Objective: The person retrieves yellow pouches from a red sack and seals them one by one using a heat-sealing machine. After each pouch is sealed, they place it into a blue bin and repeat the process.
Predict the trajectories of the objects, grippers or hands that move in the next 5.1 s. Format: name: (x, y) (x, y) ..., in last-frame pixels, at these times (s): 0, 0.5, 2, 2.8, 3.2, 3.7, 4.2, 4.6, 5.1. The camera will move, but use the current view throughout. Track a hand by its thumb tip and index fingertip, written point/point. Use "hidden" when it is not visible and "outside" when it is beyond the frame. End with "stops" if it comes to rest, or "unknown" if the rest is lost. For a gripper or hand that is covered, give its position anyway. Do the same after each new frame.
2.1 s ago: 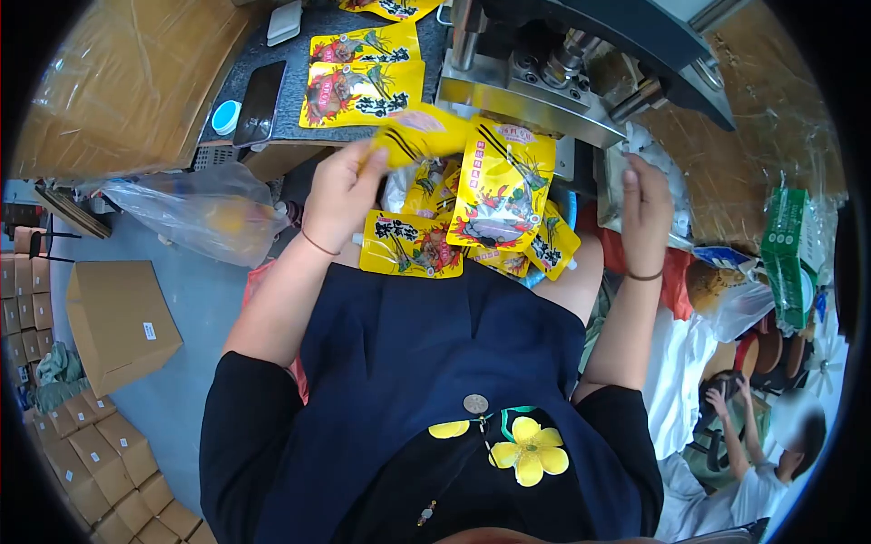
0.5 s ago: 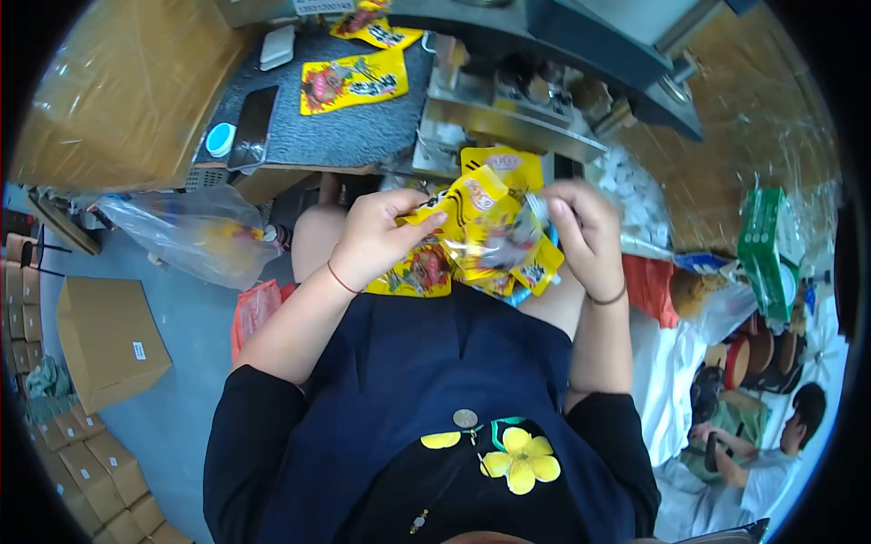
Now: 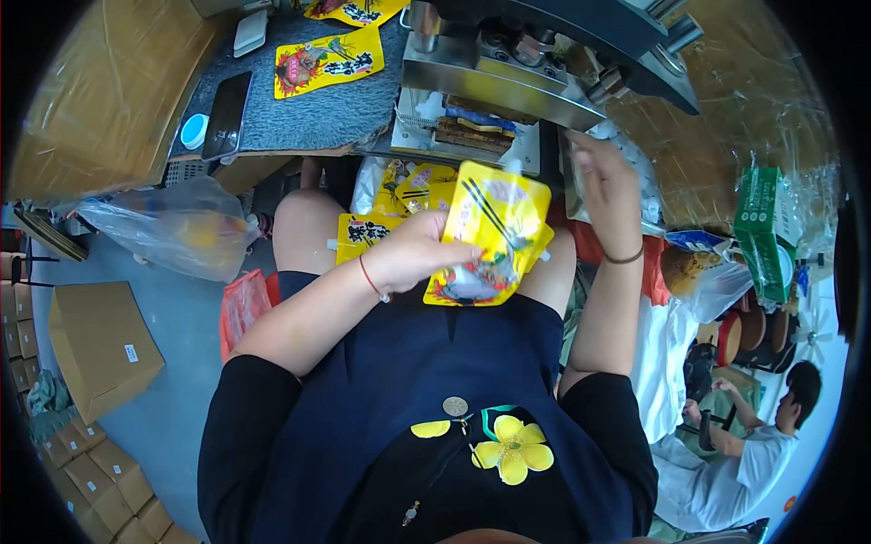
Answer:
yellow printed pouch: (489, 234) (472, 182) (446, 234) hidden hidden hidden hidden hidden hidden
clear plastic bag of yellow pouches: (411, 201) (411, 201) (455, 226) (391, 252) (416, 238) (421, 237) (424, 228) stops
left hand: (479, 245)/(490, 235) (434, 183)/(426, 183) (399, 241)/(392, 252) (478, 296)/(484, 267) (467, 267)/(464, 239) (454, 268)/(459, 256) (447, 262)/(439, 252) (458, 255)/(463, 262) (457, 256)/(461, 258)
right hand: (576, 156)/(570, 149) (594, 180)/(596, 177) (530, 217)/(519, 211) (447, 306)/(451, 292) (463, 241)/(455, 244) (453, 272)/(450, 260) (464, 237)/(461, 246) (474, 250)/(476, 249) (451, 272)/(454, 264)

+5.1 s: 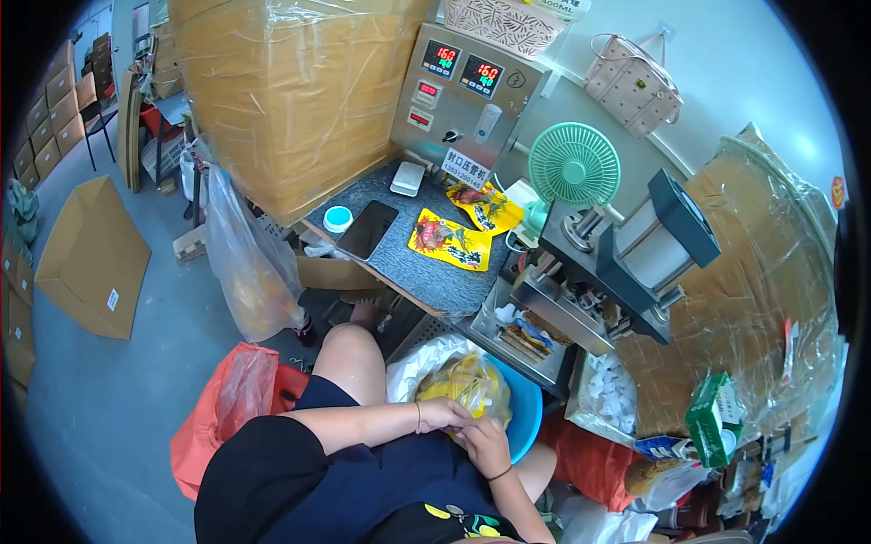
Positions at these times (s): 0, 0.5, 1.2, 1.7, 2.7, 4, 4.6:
clear plastic bag of yellow pouches: (465, 390) (461, 396) (429, 480) (144, 196) hidden hidden hidden
red woven sack with plastic lining: (225, 405) (225, 405) (225, 405) (225, 405) (218, 432) (233, 440) (242, 439)
stack of yellow pouches: hidden hidden hidden hidden hidden (255, 471) (282, 459)
left hand: (471, 423)/(471, 427) (466, 425)/(469, 419) (480, 439)/(484, 447) (75, 142)/(86, 146) (264, 434)/(256, 423) (233, 444)/(224, 440) (252, 440)/(241, 434)
right hand: (467, 430)/(472, 425) (478, 414)/(470, 418) (582, 464)/(571, 441) (539, 411)/(532, 412) (357, 437)/(358, 434) (265, 437)/(244, 407) (261, 432)/(243, 398)

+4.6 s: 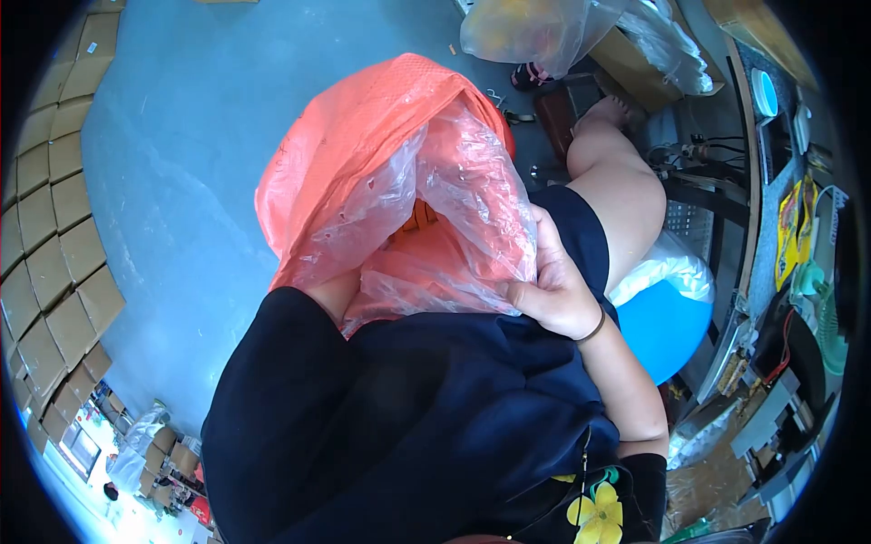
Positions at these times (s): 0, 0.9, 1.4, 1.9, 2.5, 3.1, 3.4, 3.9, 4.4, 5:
red woven sack with plastic lining: (395, 190) (414, 218) (567, 328) stops
stack of yellow pouches: (419, 218) (376, 231) (643, 378) (596, 427) (621, 413) (613, 417) (659, 396) (788, 355) (809, 261) (804, 258)
left hand: (394, 176)/(381, 159) (367, 251)/(362, 205) (667, 424)/(685, 360) (669, 405)/(653, 388) (650, 429)/(651, 367) (625, 462)/(660, 416) (651, 440)/(700, 364) (787, 367)/(825, 290) (807, 249)/(830, 203) (799, 245)/(827, 188)
right hand: (503, 292)/(499, 202) (530, 266)/(542, 207) (693, 417)/(695, 369) (635, 467)/(668, 461) (637, 465)/(665, 419) (657, 447)/(663, 434) (655, 460)/(668, 438) (684, 475)/(681, 473) (672, 423)/(665, 423) (666, 406)/(659, 407)

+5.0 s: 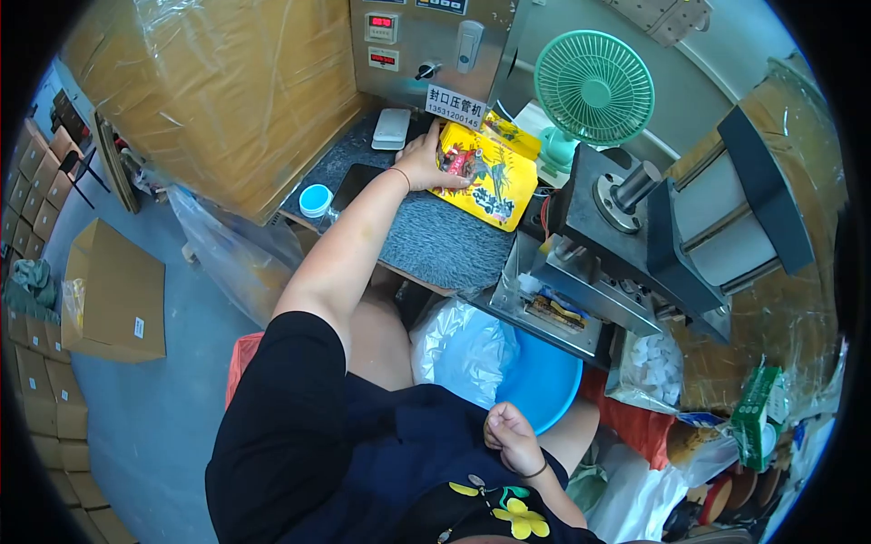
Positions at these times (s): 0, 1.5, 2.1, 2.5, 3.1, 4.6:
red woven sack with plastic lining: (244, 360) (262, 428) (279, 423) (247, 431) (260, 394) (260, 394)
stack of yellow pouches: (485, 175) (470, 203) stops
stack of yellow pouches: hidden hidden hidden (254, 454) (462, 418) (439, 455)
left hand: (465, 183)/(433, 117) (306, 433)/(301, 429) (313, 435)/(304, 428) (249, 462)/(231, 433) (338, 426)/(357, 406) (408, 474)/(427, 431)
right hand: (493, 417)/(492, 423) (295, 450)/(290, 446) (302, 442)/(296, 437) (296, 427)/(302, 414) (494, 419)/(474, 389) (514, 429)/(494, 434)

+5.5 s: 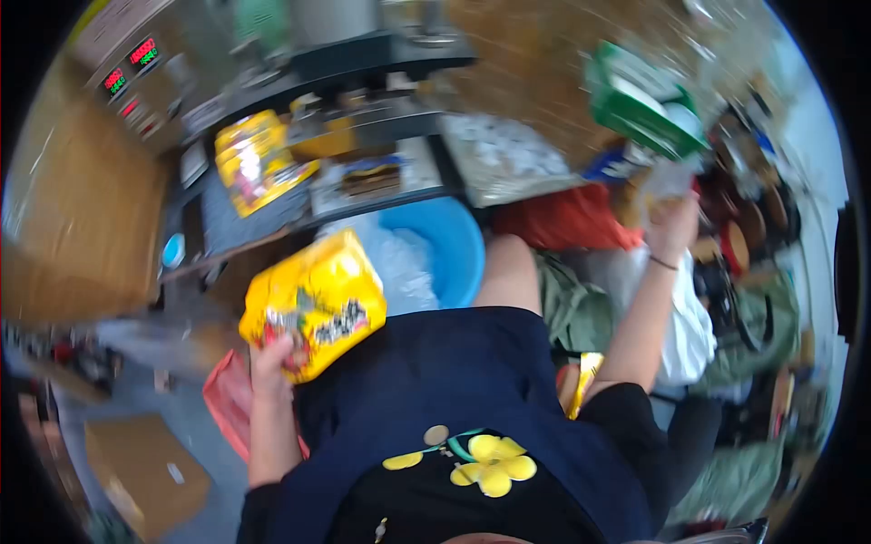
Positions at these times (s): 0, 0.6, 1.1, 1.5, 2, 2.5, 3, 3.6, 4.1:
red woven sack with plastic lining: (231, 397) (231, 397) (231, 397) (253, 428) (310, 427) (311, 434) (327, 428) (338, 435) (326, 442)
stack of yellow pouches: (314, 306) (257, 156) (259, 167) (252, 177) stops
left hand: (286, 342)/(282, 316) (244, 165)/(224, 158) (241, 182)/(195, 172) (264, 473)/(266, 472) (353, 459)/(358, 457) (319, 461)/(317, 461) (335, 440)/(332, 444) (349, 450)/(343, 452) (348, 472)/(343, 469)
right hand: (686, 195)/(675, 206) (652, 181)/(656, 179) (650, 183)/(655, 181) (628, 200)/(639, 195) (359, 351)/(343, 347) (357, 338)/(352, 340) (365, 341)/(365, 331) (367, 341)/(366, 332) (369, 331)/(367, 329)

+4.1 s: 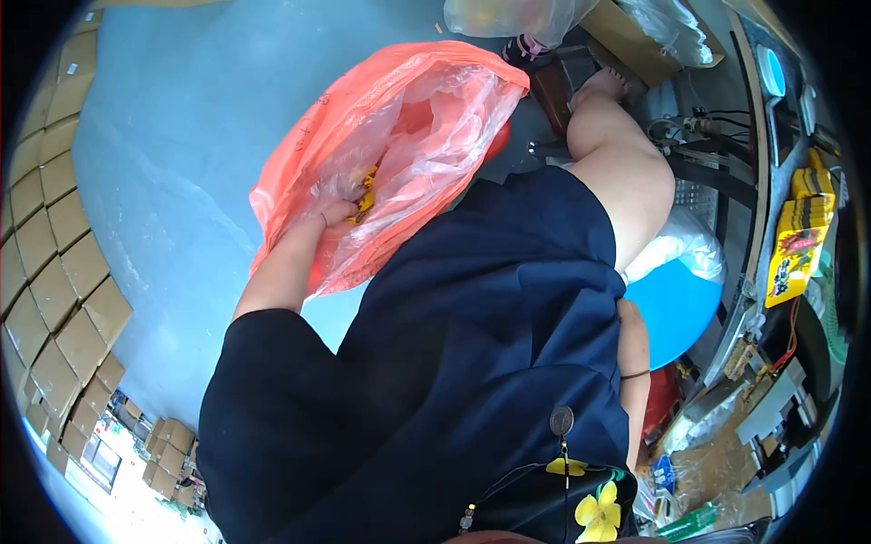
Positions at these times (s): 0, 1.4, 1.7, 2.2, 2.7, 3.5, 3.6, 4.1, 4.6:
red woven sack with plastic lining: (385, 156) (504, 167) stops
stack of yellow pouches: (362, 194) (618, 434) (628, 443) (803, 310) (799, 249) (793, 243) stops
thin clear plastic bag: hidden hidden hidden (670, 285) (670, 285) (666, 281) (672, 289) (676, 312) (649, 302)
left hand: (359, 210)/(353, 193) (631, 466)/(650, 423) (632, 456)/(658, 428) (800, 302)/(814, 278) (802, 240)/(819, 185) (652, 235)/(643, 229) (662, 245)/(656, 237) (659, 312)/(672, 310) (730, 289)/(742, 275)
right hand: (618, 317)/(616, 309) (644, 442)/(641, 425) (635, 486)/(641, 478) (652, 500)/(652, 501) (634, 389)/(634, 388) (625, 367)/(625, 367) (628, 362)/(631, 360) (676, 382)/(682, 380) (658, 371)/(670, 361)

